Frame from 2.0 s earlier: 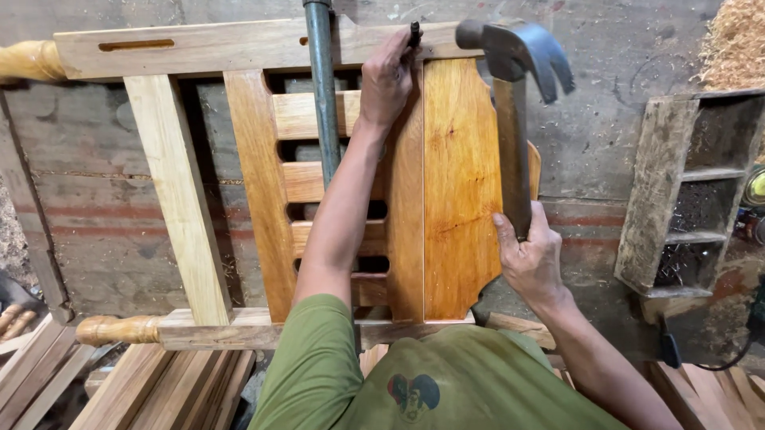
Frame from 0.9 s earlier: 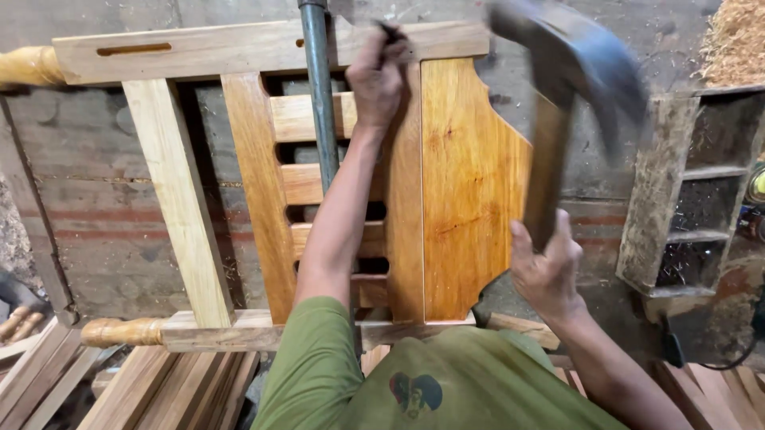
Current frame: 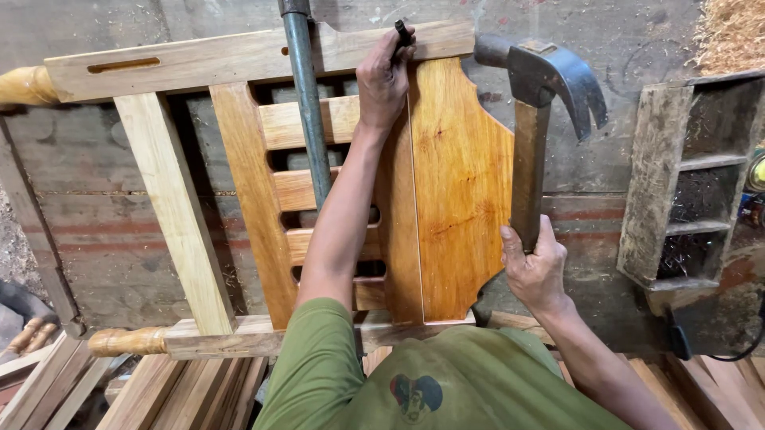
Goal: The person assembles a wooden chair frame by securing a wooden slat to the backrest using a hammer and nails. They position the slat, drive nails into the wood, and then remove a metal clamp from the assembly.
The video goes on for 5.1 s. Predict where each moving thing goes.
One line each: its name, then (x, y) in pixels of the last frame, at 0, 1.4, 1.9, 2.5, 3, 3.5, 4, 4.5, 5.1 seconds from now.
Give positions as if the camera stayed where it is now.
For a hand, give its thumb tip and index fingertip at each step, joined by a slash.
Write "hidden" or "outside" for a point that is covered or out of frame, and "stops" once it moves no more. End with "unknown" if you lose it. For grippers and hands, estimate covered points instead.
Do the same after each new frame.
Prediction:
claw hammer with wooden handle: (531, 134) (612, 121) (569, 123) (720, 212) (702, 270) (617, 276) (587, 323) (509, 355) (450, 333)
black metal nail punch: (403, 33) (427, 34) (438, 31) (446, 42) (344, 66) (284, 382) (343, 422) (264, 385) (267, 354)
left hand: (409, 50)/(407, 25) (432, 49)/(433, 25) (439, 49)/(440, 20) (441, 56)/(448, 26) (368, 78)/(366, 67) (306, 371)/(300, 367) (359, 415)/(353, 413) (279, 379)/(275, 376) (276, 352)/(270, 349)
right hand: (502, 233)/(513, 235) (541, 228)/(544, 227) (526, 230)/(534, 234) (556, 234)/(556, 241) (571, 259)/(579, 258) (567, 332)/(567, 344) (585, 381)/(598, 389) (513, 408)/(511, 395) (482, 390)/(490, 379)

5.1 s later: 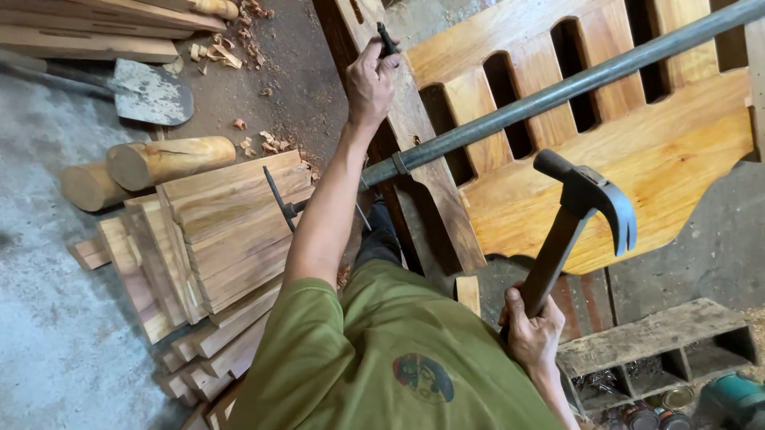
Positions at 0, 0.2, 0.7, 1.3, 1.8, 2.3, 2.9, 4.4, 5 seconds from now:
claw hammer with wooden handle: (563, 235) (554, 233) (510, 186) (449, 105) (454, 103) (526, 156) (514, 159) (579, 296) (558, 308)
black metal nail punch: (387, 41) (386, 40) (395, 49) (402, 55) (402, 57) (397, 63) (406, 69) (443, 195) (454, 198)
left hand: (395, 51)/(395, 42) (396, 51)/(395, 41) (396, 60)/(401, 43) (399, 66)/(402, 43) (404, 62)/(405, 43) (405, 76)/(406, 64) (409, 76)/(413, 65) (451, 200)/(451, 195) (464, 207)/(465, 198)
right hand: (512, 289)/(512, 292) (507, 289)/(507, 293) (498, 257)/(512, 261) (467, 182)/(483, 174) (467, 180)/(486, 176) (491, 234)/(503, 245) (491, 233)/(507, 245) (529, 339)/(526, 342) (519, 352)/(519, 357)

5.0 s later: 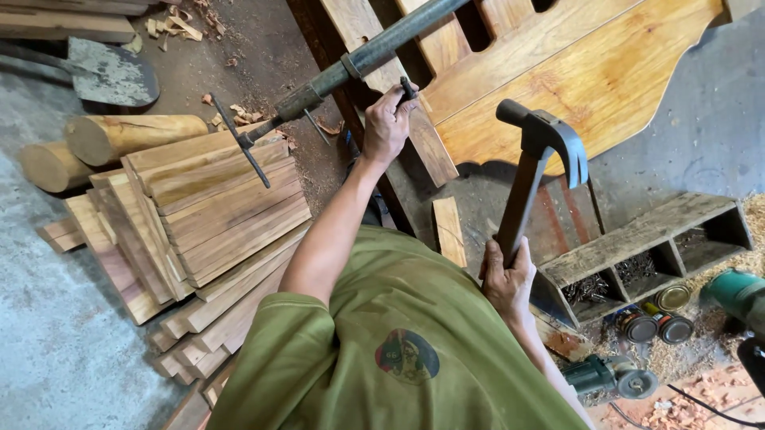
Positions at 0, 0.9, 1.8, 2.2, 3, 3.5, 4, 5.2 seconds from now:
claw hammer with wooden handle: (526, 185) (472, 155) (500, 171) (485, 166) (519, 194) (490, 193) (488, 192) (545, 220)
black metal nail punch: (408, 91) (420, 106) (417, 99) (421, 106) (421, 113) (418, 109) (420, 110) (412, 120)
left hand: (420, 99)/(420, 91) (423, 107)/(430, 96) (422, 106)/(424, 96) (424, 109)/(428, 98) (435, 121)/(435, 113) (432, 118)/(431, 110) (435, 120)/(434, 112) (427, 123)/(427, 115)
right hand: (490, 239)/(491, 248) (479, 223)/(499, 221) (486, 239)/(498, 237) (482, 238)/(500, 231) (494, 255)/(502, 261) (481, 253)/(494, 253) (480, 252)/(491, 250) (512, 271)/(516, 274)

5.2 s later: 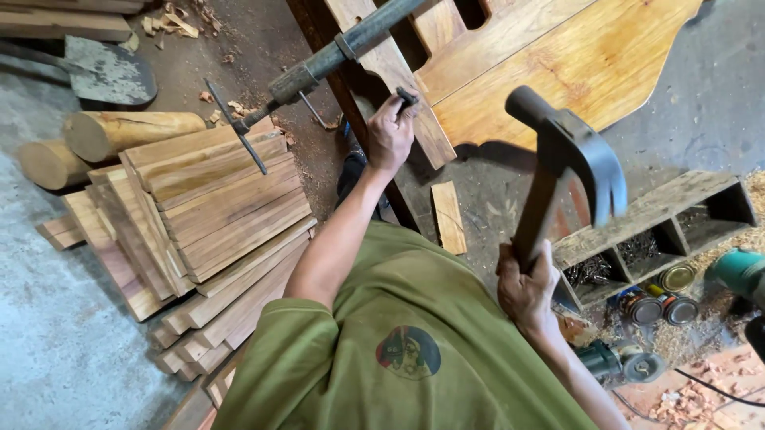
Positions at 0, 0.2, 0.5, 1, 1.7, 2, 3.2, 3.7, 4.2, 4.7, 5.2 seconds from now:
claw hammer with wooden handle: (541, 193) (538, 192) (524, 190) (496, 185) (545, 246) (529, 239) (534, 246) (536, 243) (531, 237) stops
black metal nail punch: (405, 99) (418, 105) (419, 102) (433, 115) (425, 115) (434, 130) (462, 175) (461, 188) (376, 141) (397, 136) (403, 135)
left hand: (420, 101)/(420, 94) (432, 110)/(432, 104) (433, 110)/(433, 103) (435, 120)/(439, 109) (427, 120)/(430, 115) (430, 174)/(437, 153) (442, 183)/(451, 169) (454, 196)/(464, 185) (386, 157)/(391, 145) (416, 154)/(409, 140) (419, 147)/(416, 144)
right hand: (508, 247)/(513, 250) (501, 246)/(505, 250) (494, 243)/(501, 252) (491, 246)/(506, 240) (514, 251)/(523, 264) (498, 277)/(509, 272) (495, 272)/(494, 277) (498, 271)/(497, 275) (492, 266)/(494, 271) stops

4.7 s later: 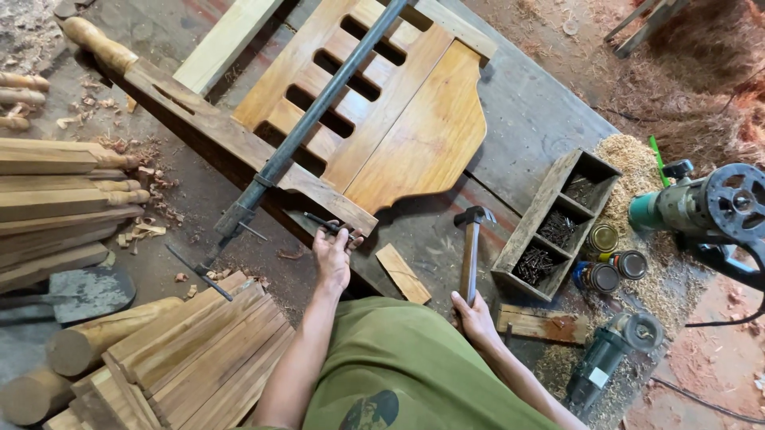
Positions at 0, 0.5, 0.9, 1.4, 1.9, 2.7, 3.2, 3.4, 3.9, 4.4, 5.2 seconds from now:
claw hammer with wooden handle: (470, 257) (470, 257) (469, 256) (473, 254) (476, 250) (454, 239) (450, 245) (447, 245) (444, 249) (436, 246) (469, 225)
black metal nail punch: (325, 223) (329, 221) (329, 220) (314, 212) (317, 216) (344, 205) (348, 207) (351, 206) (343, 205) (357, 211) (343, 210)
left hand: (345, 230)/(335, 223) (346, 225)/(343, 224) (347, 223)/(342, 220) (330, 218)/(329, 215) (328, 214)/(321, 207) (357, 209)/(355, 205) (359, 209)/(357, 206) (361, 210)/(359, 206) (356, 207)/(354, 205) (364, 211)/(364, 209) (350, 228)/(354, 225)
right hand: (453, 295)/(457, 300) (452, 293)/(458, 300) (452, 292)/(459, 299) (454, 291)/(462, 301) (460, 297)/(466, 301) (452, 290)/(457, 293) (449, 293)/(455, 291) (448, 293)/(454, 292) (446, 295)/(452, 292) (444, 296)/(452, 285) (475, 295)/(488, 287)

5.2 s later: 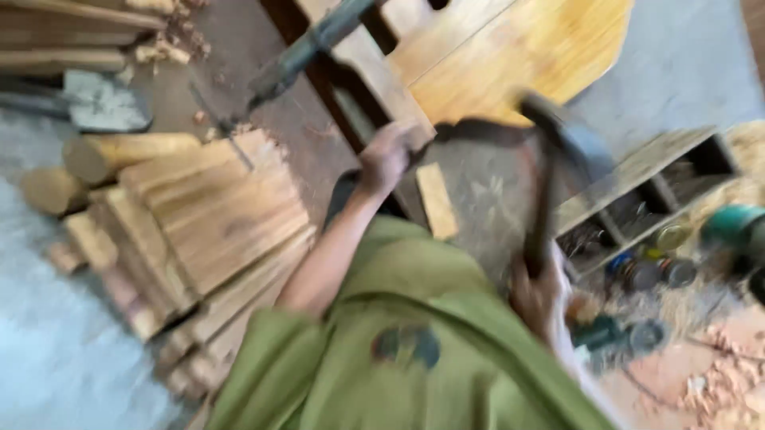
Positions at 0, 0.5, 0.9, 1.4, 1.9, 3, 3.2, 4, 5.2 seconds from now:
claw hammer with wooden handle: (544, 191) (541, 204) (506, 204) (496, 204) (494, 207) (479, 185) (520, 179) (502, 208) (520, 211)
black metal nail punch: (401, 123) (391, 120) (404, 118) (407, 118) (408, 119) (419, 134) (406, 131) (476, 217) (561, 208)
left hand: (405, 149)/(410, 147) (407, 125)/(401, 120) (417, 126)/(416, 120) (420, 128)/(418, 122) (421, 130)/(419, 126) (423, 138)/(424, 129) (411, 130)/(410, 123) (471, 235)/(472, 219) (457, 201)/(461, 183)
right hand: (519, 269)/(535, 265) (503, 255)/(508, 273) (485, 249)/(495, 262) (480, 251)/(490, 263) (478, 252)/(490, 265) (491, 251)/(510, 242) (495, 244)/(514, 241) (485, 226)/(489, 214) (559, 202)/(546, 207)

